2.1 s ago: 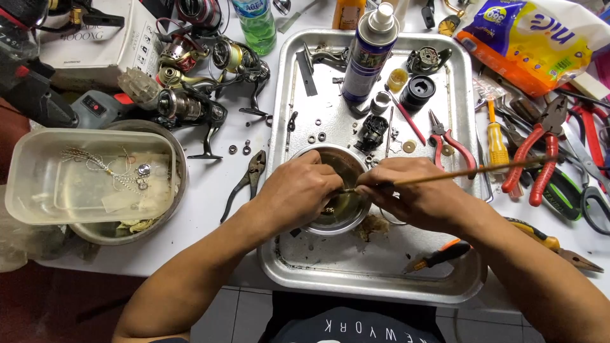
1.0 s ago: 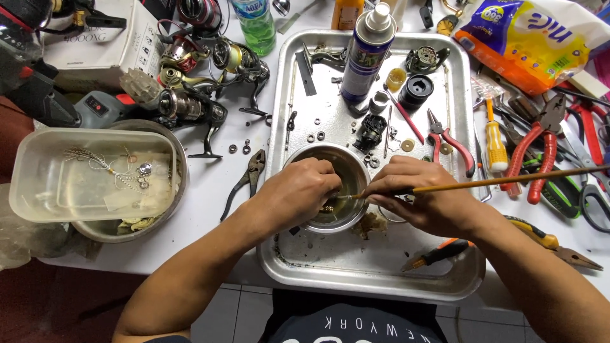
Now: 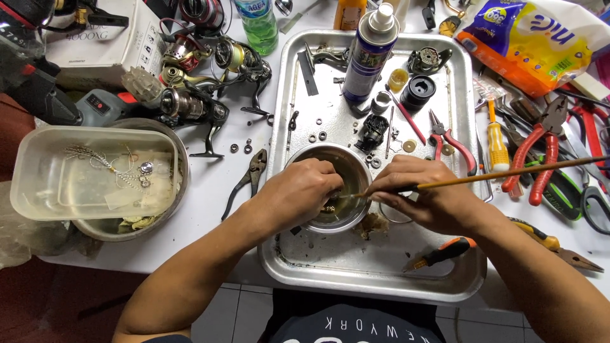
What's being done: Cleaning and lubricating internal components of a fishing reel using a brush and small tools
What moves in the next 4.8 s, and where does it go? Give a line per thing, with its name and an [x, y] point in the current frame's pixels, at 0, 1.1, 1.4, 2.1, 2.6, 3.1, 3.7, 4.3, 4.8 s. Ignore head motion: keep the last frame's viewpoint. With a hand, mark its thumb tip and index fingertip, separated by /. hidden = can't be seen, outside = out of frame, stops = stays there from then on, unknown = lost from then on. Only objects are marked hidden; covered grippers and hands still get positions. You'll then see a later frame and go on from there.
long wooden-handled paintbrush: [464, 180] [455, 174] [463, 176] [463, 172] [464, 167] [465, 162] [464, 162] [463, 155] [455, 239]
right hand: [374, 195]/[367, 195] [372, 190]/[364, 188] [372, 188]/[365, 187] [375, 186]/[368, 185] [374, 186]/[368, 186] [375, 187]/[368, 187] [375, 184]/[368, 186] [381, 187]/[375, 182] [375, 209]/[361, 209]

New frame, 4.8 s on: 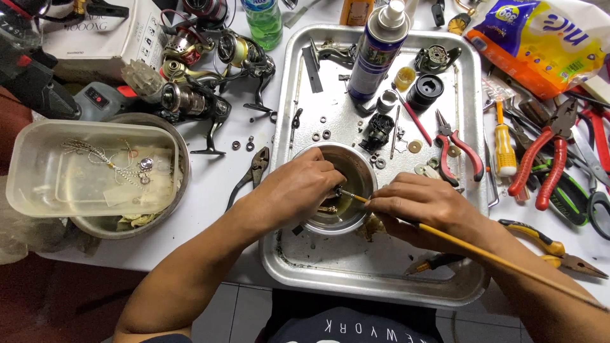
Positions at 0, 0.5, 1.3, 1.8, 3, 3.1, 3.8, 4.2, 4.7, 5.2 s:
long wooden-handled paintbrush: [462, 244] [465, 256] [461, 228] [467, 221] [468, 193] [470, 188] [472, 185] [470, 182] [473, 171] [468, 162]
left hand: [333, 193]/[338, 188] [333, 195]/[335, 189] [334, 195]/[341, 188] [333, 195]/[342, 190] [328, 193]/[351, 180] [329, 195]/[351, 180] [332, 202]/[334, 183] stops
right hand: [380, 211]/[366, 211] [379, 211]/[366, 210] [381, 212]/[370, 208] [379, 203]/[369, 203] [381, 198]/[373, 197] [382, 195]/[374, 193] [380, 192]/[374, 189] [378, 189]/[373, 190] [380, 181]/[373, 184] [382, 179]/[375, 184]

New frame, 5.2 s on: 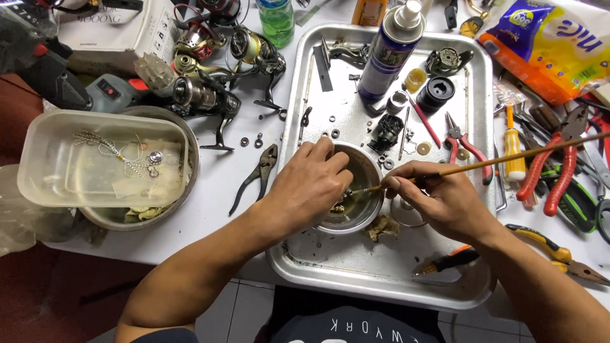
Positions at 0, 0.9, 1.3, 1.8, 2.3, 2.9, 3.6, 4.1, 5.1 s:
long wooden-handled paintbrush: [478, 165] [481, 177] [478, 184] [481, 182] [482, 189] [472, 168] [481, 177] [483, 168] [481, 180]

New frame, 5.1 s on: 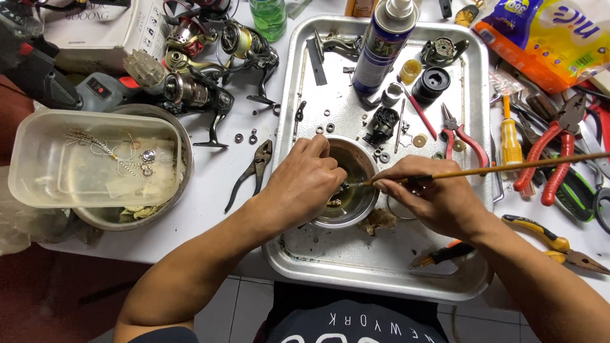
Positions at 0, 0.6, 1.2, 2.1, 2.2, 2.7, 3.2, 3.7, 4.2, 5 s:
long wooden-handled paintbrush: [477, 171] [469, 167] [476, 170] [476, 159] [476, 156] [476, 163] [476, 167] [478, 166] [478, 165] [474, 178]

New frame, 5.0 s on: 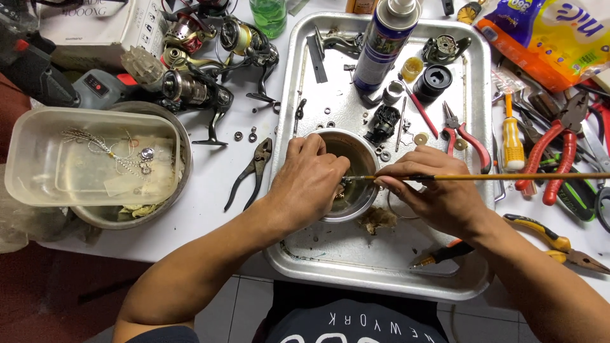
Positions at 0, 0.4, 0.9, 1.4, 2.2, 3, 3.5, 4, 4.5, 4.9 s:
long wooden-handled paintbrush: [477, 177] [476, 169] [474, 182] [478, 187] [477, 194] [478, 190] [476, 181] [477, 195] [475, 185] [476, 187]

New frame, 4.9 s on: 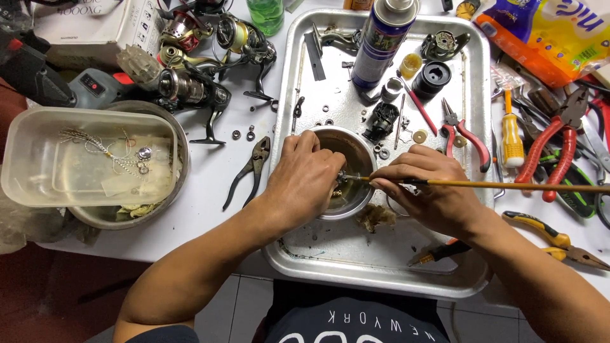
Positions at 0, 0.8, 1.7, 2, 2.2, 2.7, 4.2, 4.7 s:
long wooden-handled paintbrush: [475, 185] [476, 177] [479, 166] [483, 170] [480, 175] [479, 179] [477, 188] [476, 184]
small dark metal reel part: [340, 177] [341, 176] [348, 180] [348, 179] [347, 180] [351, 184] [345, 180] [343, 180]
left hand: [332, 184]/[337, 170] [336, 184]/[334, 169] [339, 181]/[346, 170] [339, 181]/[345, 169] [338, 178]/[349, 168] [342, 189]/[357, 170] [338, 187]/[342, 179] [337, 185]/[341, 177]
right hand: [375, 177]/[374, 178] [382, 180]/[379, 179] [386, 172]/[384, 173] [389, 176]/[386, 176] [388, 177]/[385, 178] [383, 179]/[381, 181] stops

